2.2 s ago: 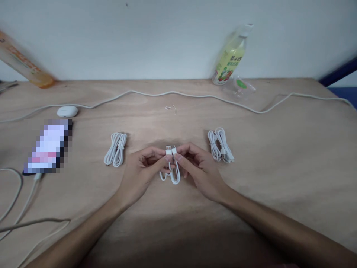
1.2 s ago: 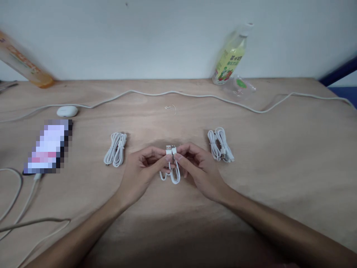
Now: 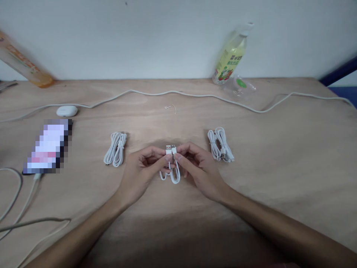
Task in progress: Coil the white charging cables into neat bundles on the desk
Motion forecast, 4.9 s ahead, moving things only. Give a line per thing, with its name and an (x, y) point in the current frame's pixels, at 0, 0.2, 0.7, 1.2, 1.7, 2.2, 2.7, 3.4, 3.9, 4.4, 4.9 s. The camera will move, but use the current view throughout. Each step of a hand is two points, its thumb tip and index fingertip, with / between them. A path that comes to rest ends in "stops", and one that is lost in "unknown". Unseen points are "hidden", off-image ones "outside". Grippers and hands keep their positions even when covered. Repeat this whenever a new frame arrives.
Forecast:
left hand: (180, 162)/(173, 157) (179, 159)/(173, 157) (179, 159)/(172, 158) (176, 157)/(173, 156) (175, 155)/(170, 154) (175, 157)/(168, 154) stops
right hand: (173, 155)/(172, 157) (173, 155)/(172, 158) (173, 155)/(172, 158) (173, 155)/(172, 158) (172, 155)/(172, 158) (172, 155)/(172, 158) (171, 157)/(172, 160) (171, 158)/(172, 162) (171, 157)/(171, 162) (171, 157)/(171, 164) (171, 157)/(172, 164)

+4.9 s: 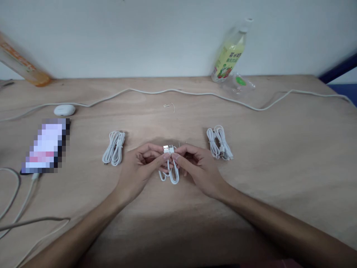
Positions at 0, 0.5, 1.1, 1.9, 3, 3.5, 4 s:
left hand: (175, 156)/(167, 154) (174, 155)/(167, 154) (176, 158)/(167, 153) (174, 157)/(176, 150) (174, 157)/(173, 154) stops
right hand: (169, 155)/(171, 163) (169, 155)/(170, 162) (169, 155)/(171, 161) (171, 155)/(173, 159) (171, 155)/(180, 160) (170, 156)/(180, 160) (169, 157)/(177, 162)

